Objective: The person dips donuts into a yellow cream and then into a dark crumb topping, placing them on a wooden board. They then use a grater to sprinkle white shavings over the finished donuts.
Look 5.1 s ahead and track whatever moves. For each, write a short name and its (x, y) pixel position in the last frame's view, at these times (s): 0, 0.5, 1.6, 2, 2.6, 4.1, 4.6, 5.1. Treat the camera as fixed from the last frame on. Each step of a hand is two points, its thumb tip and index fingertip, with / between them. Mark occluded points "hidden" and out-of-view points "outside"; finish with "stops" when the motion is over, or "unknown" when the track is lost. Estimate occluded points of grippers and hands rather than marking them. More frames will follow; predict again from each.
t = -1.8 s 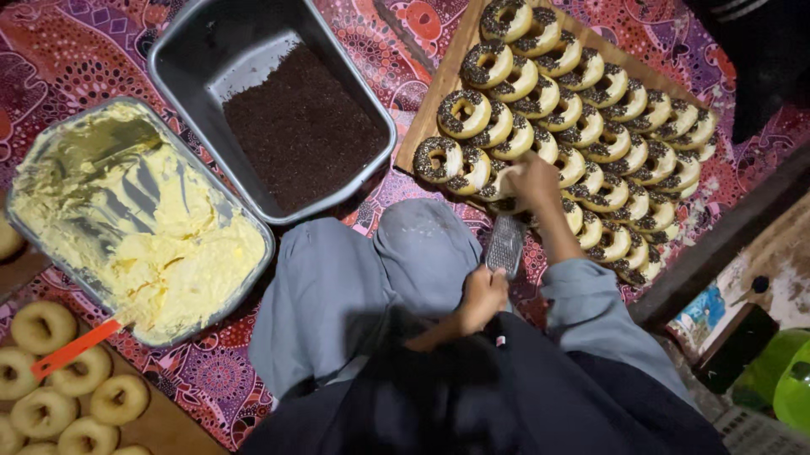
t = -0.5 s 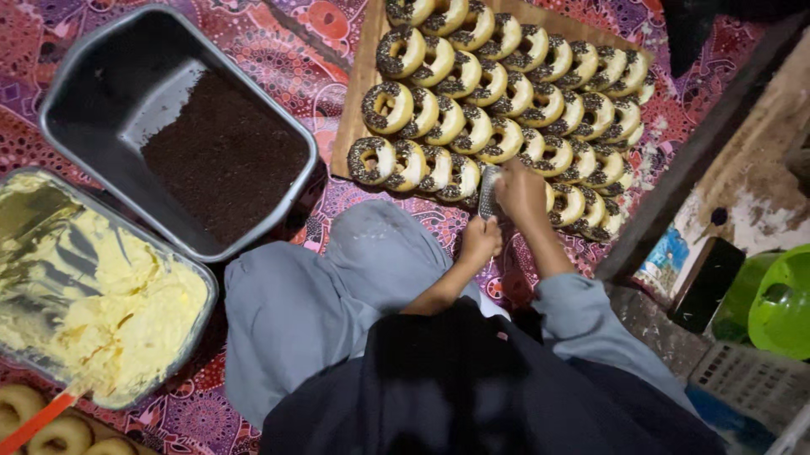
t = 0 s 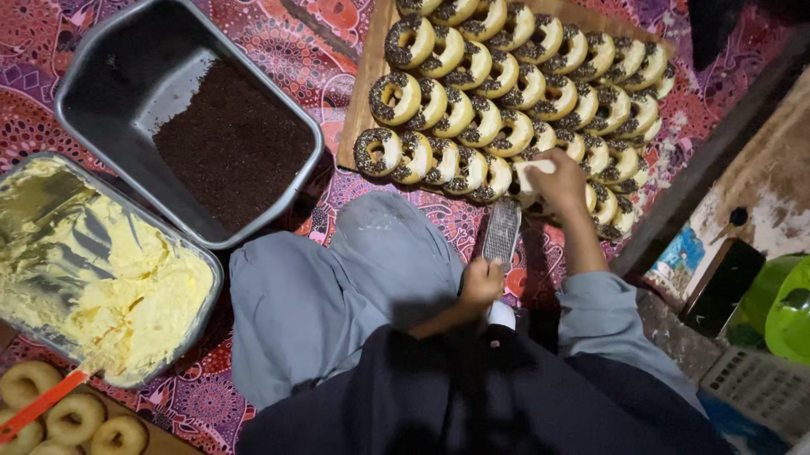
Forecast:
small metal hand grater: (501, 233) (491, 194) (516, 241) (542, 179) (550, 235) (583, 194) (549, 266) (407, 152)
white cheese block: (534, 173) hidden (532, 175) (568, 171) (576, 162) (610, 166) (631, 172) (465, 146)
left hand: (497, 259)/(495, 277) (499, 220)/(498, 227) (514, 264)/(510, 277) (543, 207)/(539, 218) (546, 257)/(536, 266) (587, 218)/(579, 228) (542, 280)/(536, 295) (401, 182)/(407, 197)
right hand: (527, 171)/(535, 162) (504, 162)/(508, 159) (533, 170)/(536, 159) (564, 166)/(571, 155) (575, 157)/(579, 150) (614, 162)/(621, 154) (631, 163)/(635, 160) (462, 146)/(467, 130)

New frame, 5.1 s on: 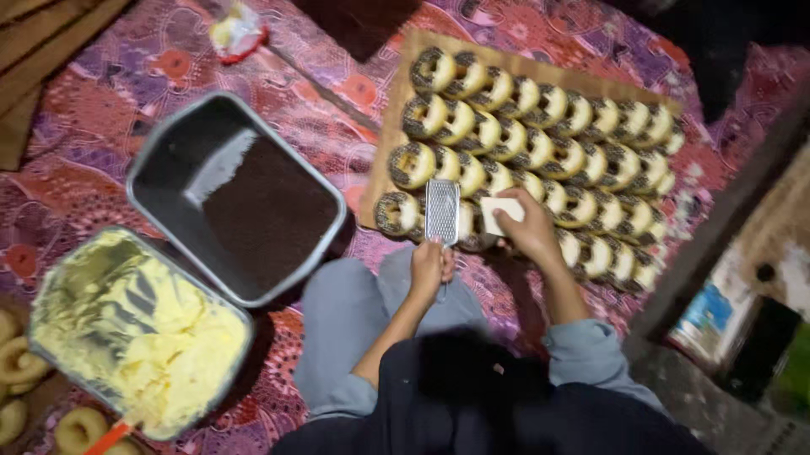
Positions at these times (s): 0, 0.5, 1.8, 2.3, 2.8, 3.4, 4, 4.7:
small metal hand grater: (442, 212) (433, 194) (452, 231) (458, 202) (483, 211) (491, 250) (503, 212) (517, 219)
white cheese block: (500, 214) hidden (466, 166) (486, 180) (507, 195) (507, 184) (533, 192) (565, 200)
left hand: (437, 241)/(442, 255) (441, 218)/(439, 230) (447, 256)/(448, 270) (464, 224)/(462, 243) (480, 235)/(482, 256) (483, 273)/(481, 287) (507, 235)/(504, 253) (506, 240)/(505, 259)
right hand: (497, 214)/(501, 198) (434, 170)/(441, 164) (464, 164)/(466, 159) (466, 172)/(470, 170) (501, 187)/(506, 181) (502, 177)/(505, 174) (515, 177)/(518, 179) (563, 194)/(566, 188)

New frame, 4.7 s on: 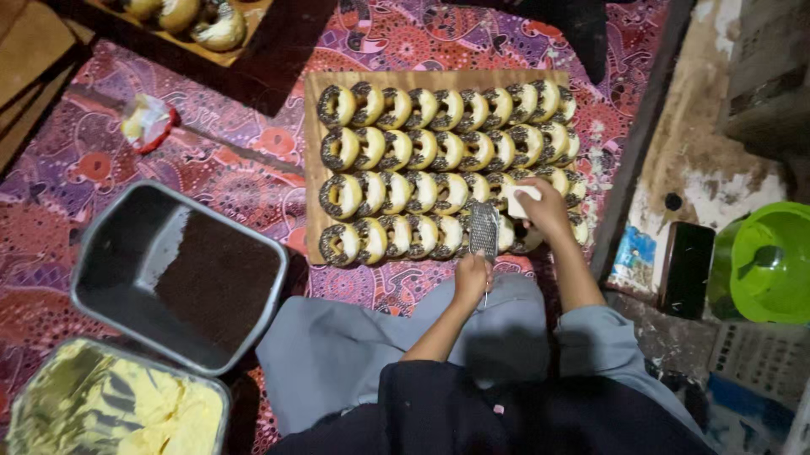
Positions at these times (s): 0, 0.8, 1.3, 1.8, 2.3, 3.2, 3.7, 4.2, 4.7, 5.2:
small metal hand grater: (483, 229) (497, 255) (498, 207) (527, 235) (530, 218) (543, 200) (452, 236) (358, 190) (389, 227) (377, 189)
white cheese block: (520, 200) (503, 187) (522, 184) (543, 181) hidden hidden (519, 180) (354, 175) (370, 174) (387, 173)
left hand: (481, 252)/(486, 271) (498, 273)/(501, 288) (510, 227)/(511, 240) (528, 258)/(526, 267) (533, 242)/(531, 258) (552, 224)/(549, 226) (449, 263)/(457, 279) (371, 211)/(373, 220) (397, 253)/(402, 270) (390, 206)/(400, 224)
right hand: (516, 195)/(517, 188) (497, 182)/(498, 177) (507, 186)/(512, 181) (532, 176)/(534, 170) (529, 174)/(531, 172) (547, 157)/(551, 155) (518, 175)/(517, 169) (352, 173)/(356, 163) (357, 160)/(361, 155) (367, 161)/(374, 158)

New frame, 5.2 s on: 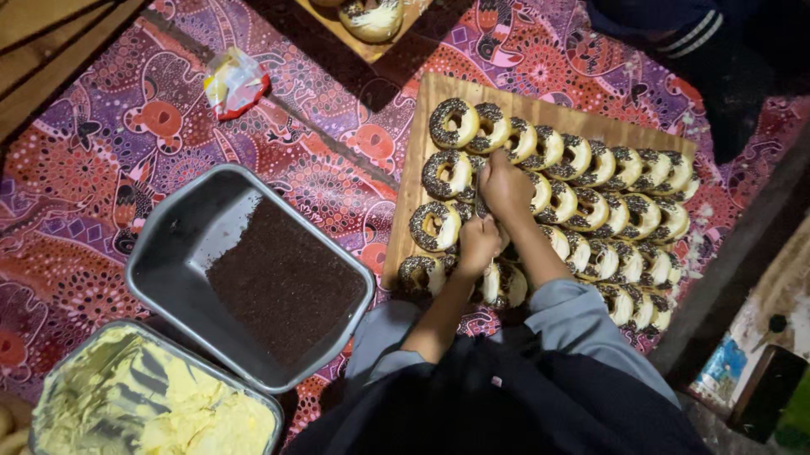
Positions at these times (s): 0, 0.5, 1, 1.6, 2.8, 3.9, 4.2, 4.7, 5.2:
small metal hand grater: (482, 195) (505, 203) (518, 239) (541, 238) (570, 207) (358, 292) (333, 312) (338, 317) (363, 298)
white cheese block: (504, 183) (523, 187) (529, 176) hidden hidden (604, 320) (607, 317) (612, 338) (605, 313)
wooden board with four rows of topped donuts: (544, 206) (544, 206) (544, 206) (544, 206) (544, 206) (544, 206) (537, 192) (540, 209) (526, 176)
left hand: (491, 215)/(498, 238) (511, 227)/(516, 253) (522, 269)/(517, 270) (537, 261)/(537, 281) (573, 232)/(572, 253) (371, 321)/(378, 337) (351, 340)/(352, 351) (355, 342)/(361, 356) (373, 328)/(380, 338)
right hand: (486, 164)/(492, 162) (524, 177)/(525, 174) (531, 171)/(528, 167) (544, 177)/(551, 175) (588, 188)/(593, 190) (619, 310)/(631, 300) (616, 304)/(630, 294) (620, 316)/(614, 312) (616, 297)/(608, 284)

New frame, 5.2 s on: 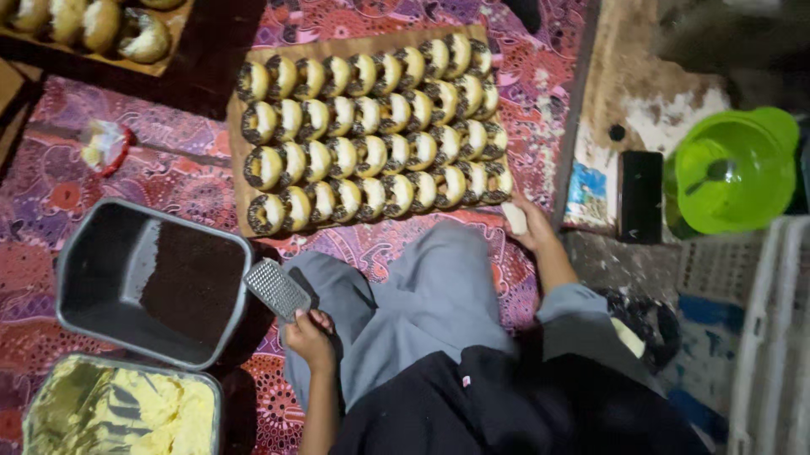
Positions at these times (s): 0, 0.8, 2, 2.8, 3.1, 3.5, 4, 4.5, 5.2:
small metal hand grater: (278, 289) (491, 189) (507, 188) (508, 186) (506, 188) (499, 228) (501, 163) (495, 174) (425, 158)
white cheese block: (515, 217) (509, 187) (522, 179) (511, 174) (508, 174) (514, 172) (507, 151) (492, 150) (425, 141)
wooden board with four rows of topped donuts: (368, 130) (348, 116) stops
left hand: (299, 311)/(310, 317) (490, 211)/(491, 224) (507, 210)/(505, 226) (512, 208)/(510, 220) (515, 212)/(513, 221) (507, 251)/(507, 256) (507, 187)/(507, 199) (502, 195)/(501, 204) (427, 179)/(436, 197)
right hand: (515, 200)/(507, 192) (505, 182)/(512, 175) (510, 191)/(523, 168) (512, 182)/(513, 167) (513, 177)/(515, 166) (513, 181)/(512, 161) (508, 163)/(506, 140) (497, 152)/(495, 139) (429, 151)/(423, 129)

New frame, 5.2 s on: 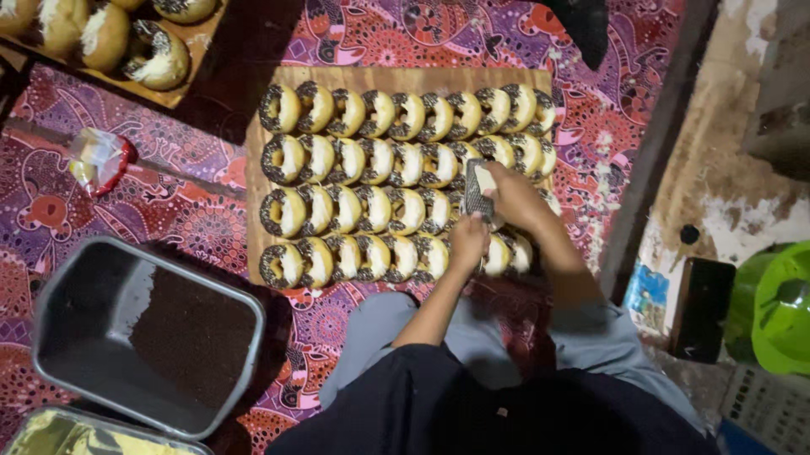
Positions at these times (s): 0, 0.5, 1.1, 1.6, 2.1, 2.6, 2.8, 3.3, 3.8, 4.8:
small metal hand grater: (477, 188) (484, 209) (508, 156) (529, 155) (547, 188) (548, 167) (554, 210) (385, 183) (325, 149) (377, 189)
white cheese block: (486, 178) (476, 160) (507, 152) (535, 145) (568, 132) (547, 146) (549, 150) (435, 160) hidden hidden
left hand: (476, 213)/(483, 234) (487, 241)/(492, 239) (520, 185)/(525, 205) (538, 179)/(538, 197) (554, 220)/(547, 222) (561, 192)/(553, 196) (560, 244)/(559, 248) (390, 211)/(405, 221) (340, 174)/(350, 186) (380, 205)/(387, 220)
right hand: (489, 190)/(485, 164) (489, 167)/(481, 146) (517, 147)/(516, 133) (548, 152)/(543, 135) (560, 141)/(556, 120) (552, 153)/(545, 133) (550, 157)/(550, 136) (437, 176)/(432, 152) (327, 148)/(324, 134) (356, 147)/(354, 131)

